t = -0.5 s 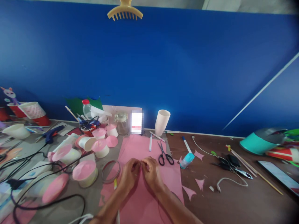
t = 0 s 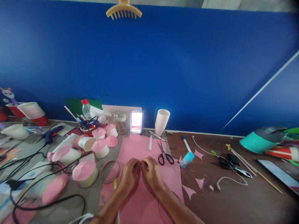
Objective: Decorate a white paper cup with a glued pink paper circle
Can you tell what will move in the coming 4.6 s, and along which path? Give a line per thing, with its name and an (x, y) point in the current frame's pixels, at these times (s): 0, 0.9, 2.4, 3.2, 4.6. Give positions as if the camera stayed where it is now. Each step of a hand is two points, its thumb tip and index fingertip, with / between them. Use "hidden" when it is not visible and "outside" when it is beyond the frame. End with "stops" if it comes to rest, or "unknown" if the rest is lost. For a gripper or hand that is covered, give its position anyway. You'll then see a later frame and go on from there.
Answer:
left hand: (141, 164)/(142, 168) (138, 166)/(140, 169) (138, 166)/(139, 171) (139, 166)/(140, 171) (137, 163)/(136, 166)
right hand: (144, 162)/(141, 166) (144, 162)/(143, 166) (144, 163)/(144, 170) (144, 164)/(143, 169) (147, 158)/(147, 161)

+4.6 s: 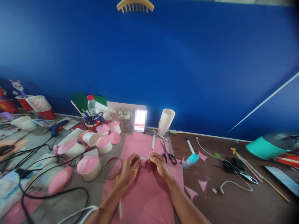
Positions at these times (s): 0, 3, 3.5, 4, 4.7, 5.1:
white paper cup: (91, 172) (91, 172) (91, 172) (90, 174) (99, 165) (124, 155)
pink paper circle: (88, 164) (88, 164) (88, 164) (87, 164) (94, 157) (135, 142)
right hand: (150, 156)/(150, 160) (94, 165)/(86, 148) (83, 176)/(78, 149) (86, 176)/(85, 145) (89, 163)/(98, 141) (136, 144)/(141, 133)

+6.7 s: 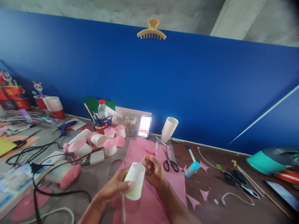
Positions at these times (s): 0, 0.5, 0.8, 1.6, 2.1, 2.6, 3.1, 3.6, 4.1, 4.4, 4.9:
white paper cup: (135, 181) (134, 177) (134, 174) (135, 176) (134, 177) (135, 176) (136, 175) (135, 176) (135, 174) (135, 173) (134, 172)
small piece of double-sided tape: (144, 159) (148, 154) (144, 154) (145, 158) (143, 157) (145, 160) (140, 161) (139, 162) (138, 160) stops
left hand: (134, 184)/(142, 173) (134, 178)/(141, 169) (134, 172)/(140, 171) (133, 171)/(137, 170) (133, 175)/(139, 167) unknown
right hand: (150, 154)/(145, 160) (156, 152)/(151, 155) (149, 158)/(147, 155) (146, 161)/(147, 160) (143, 166)/(143, 159) (146, 165)/(147, 162) (143, 169)/(142, 166) (142, 168)/(142, 166) (143, 167)/(141, 163) stops

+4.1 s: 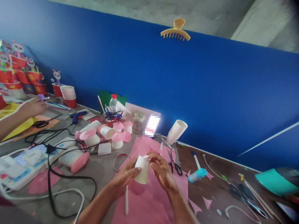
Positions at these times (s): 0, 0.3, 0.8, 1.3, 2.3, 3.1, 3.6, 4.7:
small piece of double-sided tape: (146, 157) (145, 156) (144, 155) (141, 157) (139, 158) hidden hidden hidden
left hand: (143, 169)/(147, 158) (142, 168)/(146, 157) (142, 166)/(145, 155) (140, 161)/(144, 154) (139, 159)/(142, 158) (140, 160)/(142, 157) (141, 163)/(143, 159) (144, 171)/(144, 161)
right hand: (151, 164)/(149, 160) (149, 163)/(147, 159) (148, 163)/(147, 157) (145, 165)/(144, 159) (145, 165)/(143, 162) (146, 162)/(144, 157) (147, 158)/(145, 159) (143, 165)/(144, 159)

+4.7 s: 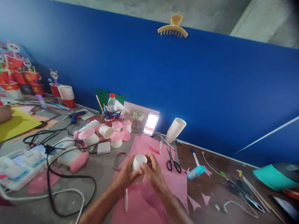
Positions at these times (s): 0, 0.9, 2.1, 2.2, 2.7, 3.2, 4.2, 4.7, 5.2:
left hand: (143, 169)/(143, 160) (147, 172)/(142, 158) (144, 169)/(142, 159) (143, 166)/(142, 159) (140, 161)/(142, 158) stops
right hand: (142, 163)/(143, 157) (150, 158)/(149, 158) (139, 164)/(142, 155) (139, 163)/(142, 155) (144, 163)/(143, 155) (143, 160)/(143, 160) (144, 160)/(146, 164) (142, 161)/(148, 164) unknown

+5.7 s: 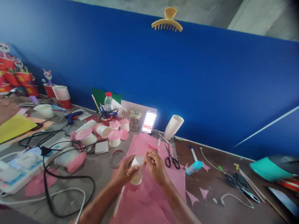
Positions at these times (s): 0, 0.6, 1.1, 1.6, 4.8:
white paper cup: (137, 170) (137, 172) (134, 164) (140, 167) (137, 163)
pink paper circle: (153, 147) (153, 147) (153, 147) (159, 147) (140, 156)
left hand: (140, 165)/(142, 161) (139, 167)/(141, 164) (130, 157)/(138, 154) (140, 165)/(144, 158) (138, 165)/(136, 152)
right hand: (145, 154)/(144, 164) (141, 160)/(140, 167) (157, 148)/(159, 142) (162, 144)/(158, 145) (139, 166)/(144, 149)

